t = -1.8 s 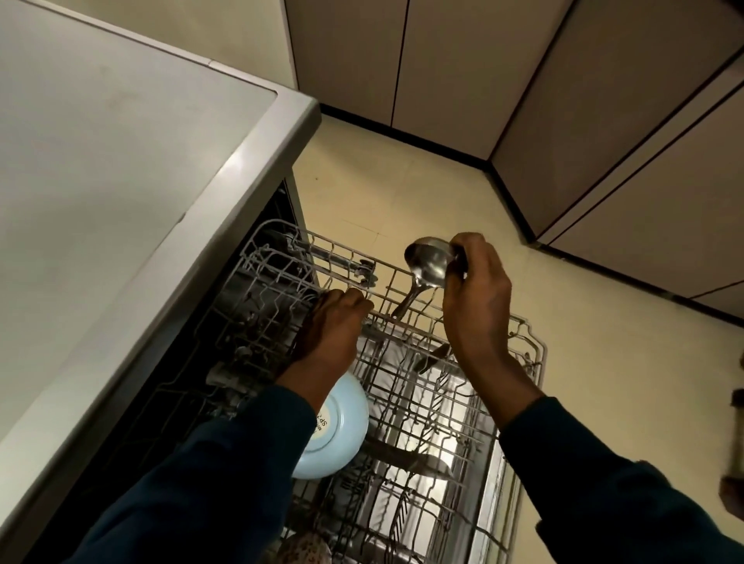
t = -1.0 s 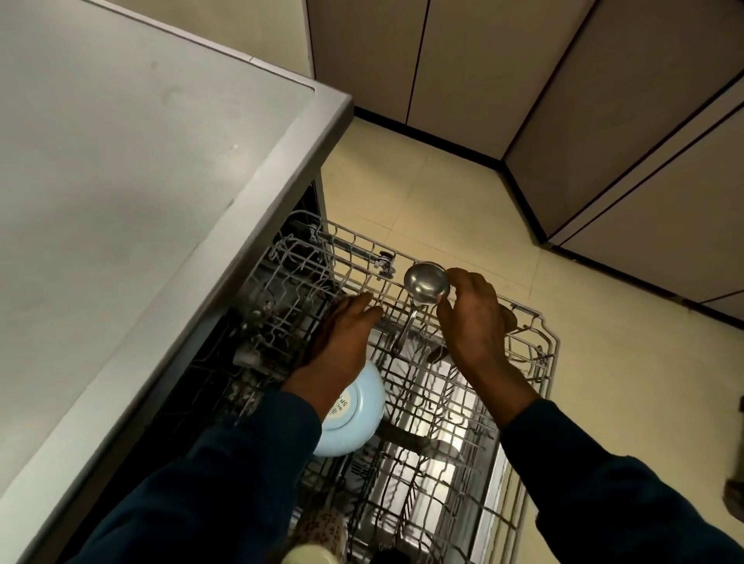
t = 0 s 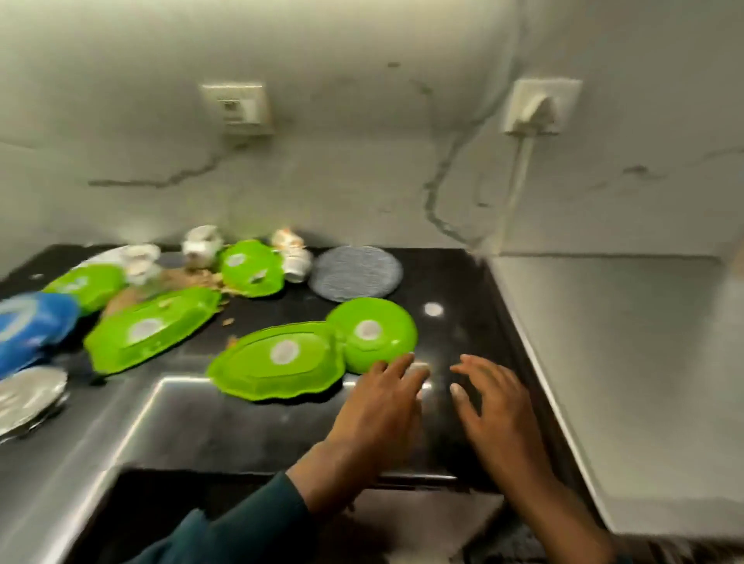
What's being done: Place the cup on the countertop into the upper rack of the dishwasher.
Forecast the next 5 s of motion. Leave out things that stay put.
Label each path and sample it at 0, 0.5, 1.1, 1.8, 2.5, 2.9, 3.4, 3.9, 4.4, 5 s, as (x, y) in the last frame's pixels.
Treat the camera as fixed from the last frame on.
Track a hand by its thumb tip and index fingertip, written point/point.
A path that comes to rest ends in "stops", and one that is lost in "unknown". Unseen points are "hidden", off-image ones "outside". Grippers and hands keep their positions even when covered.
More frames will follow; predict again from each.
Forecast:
round steel container with smiley face: (26, 400) (26, 400) (17, 406) (62, 426) (334, 369) (583, 488) outside outside outside outside
left hand: (416, 414)/(424, 380) (102, 423)/(87, 379) outside outside (267, 374)/(271, 358) (524, 466)/(530, 449) outside outside outside outside
right hand: (457, 387)/(453, 372) (169, 411)/(161, 387) outside (18, 468)/(1, 393) (290, 418)/(331, 316) (565, 552)/(636, 438) outside outside outside outside

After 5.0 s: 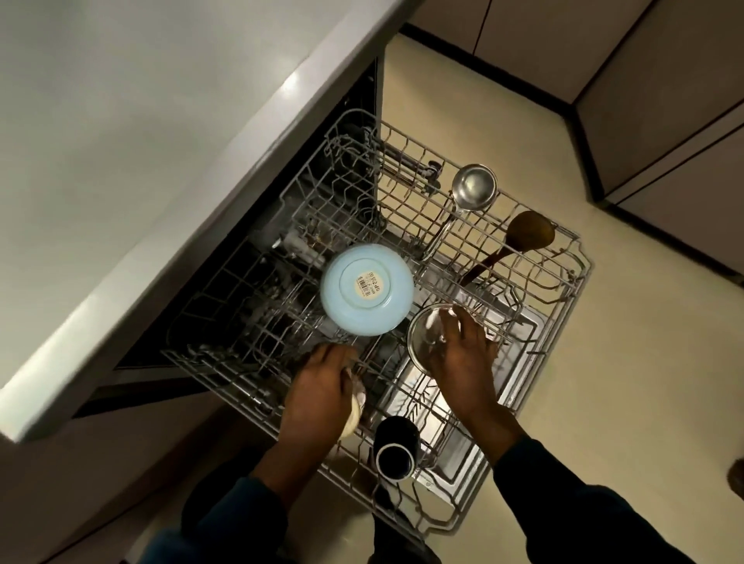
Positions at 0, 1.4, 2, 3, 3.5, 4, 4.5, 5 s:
white cup with pink flower: hidden hidden hidden hidden hidden hidden outside (302, 468)

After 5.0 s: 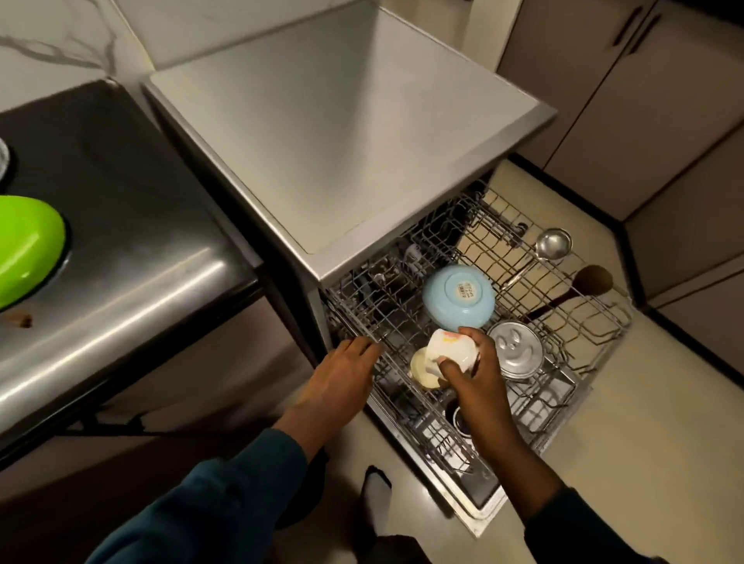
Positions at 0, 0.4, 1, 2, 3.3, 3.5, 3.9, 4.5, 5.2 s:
white cup with pink flower: (450, 352) (401, 320) hidden hidden hidden hidden hidden hidden hidden
left hand: (368, 370)/(386, 338) (374, 357)/(389, 322) (382, 362)/(388, 341) (351, 359)/(360, 343) outside outside outside outside outside
right hand: (437, 365)/(457, 326) (395, 339)/(401, 303) (396, 337)/(371, 310) (369, 320)/(358, 318) outside outside outside outside outside

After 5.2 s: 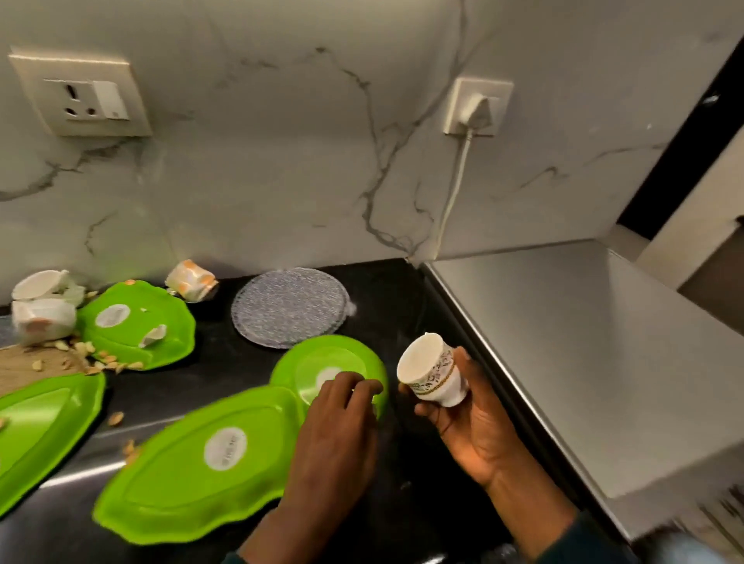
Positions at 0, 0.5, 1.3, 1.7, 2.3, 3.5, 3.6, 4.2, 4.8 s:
white cup with dark patterned band: (432, 370) outside (591, 535) (580, 534) (564, 533) stops
white cup with pink flower: (44, 319) (44, 319) (44, 319) (44, 319) (44, 319) (44, 319) (44, 319) (36, 321) (35, 305)
left hand: (375, 416)/(381, 391) outside outside outside outside (106, 462)/(96, 441) (59, 431)/(50, 409) outside outside
right hand: (456, 360)/(419, 349) outside (599, 547)/(593, 499) (570, 530)/(566, 520) outside (238, 446)/(228, 410) (172, 414)/(165, 375) (46, 349)/(46, 304) (6, 327)/(37, 285)

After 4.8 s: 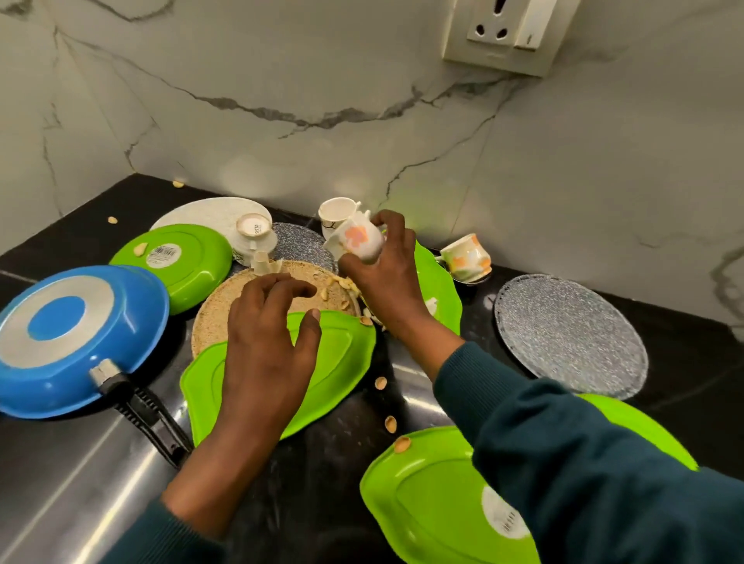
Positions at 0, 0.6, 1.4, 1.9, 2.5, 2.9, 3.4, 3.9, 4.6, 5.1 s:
white cup with pink flower: (355, 240) outside hidden hidden outside outside outside outside outside outside
left hand: (315, 313)/(314, 291) outside unknown
right hand: (340, 258)/(369, 223) outside unknown

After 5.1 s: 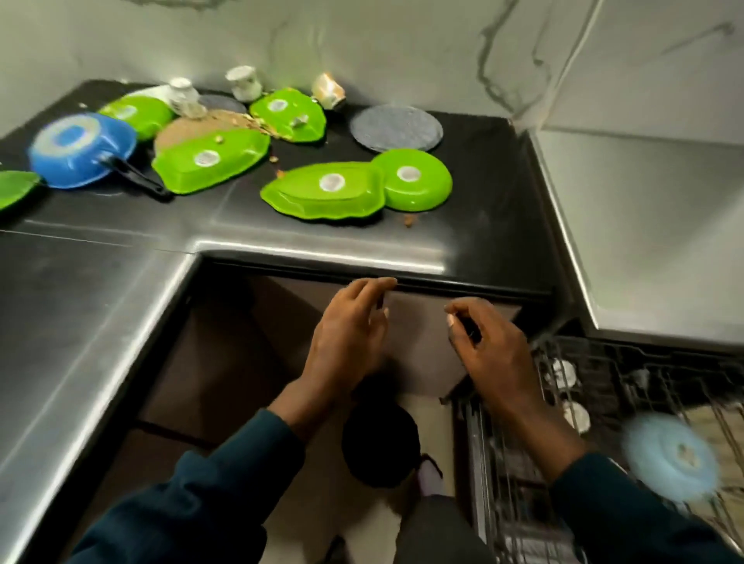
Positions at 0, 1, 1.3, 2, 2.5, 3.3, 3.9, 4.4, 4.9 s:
white cup with orange pattern: (328, 91) (328, 91) (328, 91) (333, 62) (413, 99) (550, 390) (670, 535) (706, 550) (638, 522)
left hand: (382, 313)/(393, 281) (285, 142)/(281, 123) (266, 107)/(263, 93) (280, 92)/(279, 79) (346, 108)/(340, 76) (492, 346)/(507, 323) (567, 448)/(577, 434) (596, 482)/(611, 467) (591, 507)/(597, 498)
right hand: (452, 319)/(447, 311) (346, 134)/(346, 123) (331, 103)/(340, 95) (325, 75)/(343, 61) (402, 108)/(426, 100) (534, 397)/(568, 377) (661, 535)/(695, 525) (692, 563)/(723, 546) (632, 538)/(655, 513)

